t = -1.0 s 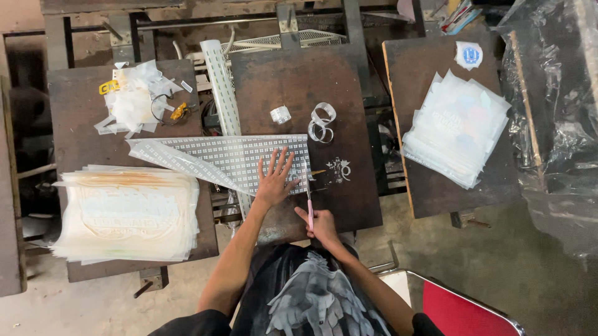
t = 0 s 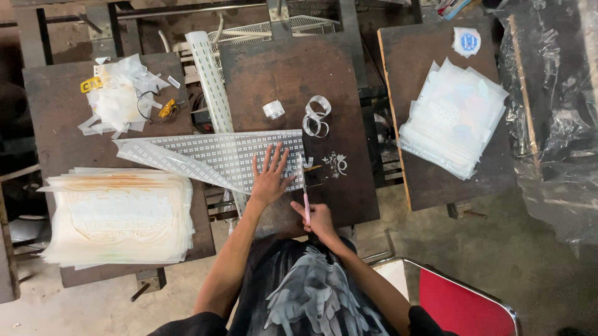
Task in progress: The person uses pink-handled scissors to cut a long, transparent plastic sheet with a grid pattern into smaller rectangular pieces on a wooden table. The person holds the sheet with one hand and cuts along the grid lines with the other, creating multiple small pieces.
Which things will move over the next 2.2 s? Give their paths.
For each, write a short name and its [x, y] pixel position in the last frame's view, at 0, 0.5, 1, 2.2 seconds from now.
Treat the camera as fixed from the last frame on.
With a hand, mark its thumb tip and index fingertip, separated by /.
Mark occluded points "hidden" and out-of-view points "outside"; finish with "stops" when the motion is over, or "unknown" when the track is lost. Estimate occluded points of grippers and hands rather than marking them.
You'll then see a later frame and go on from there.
right hand: [291, 204]/[302, 218] [292, 203]/[304, 217] [292, 198]/[304, 212] [290, 192]/[302, 205]

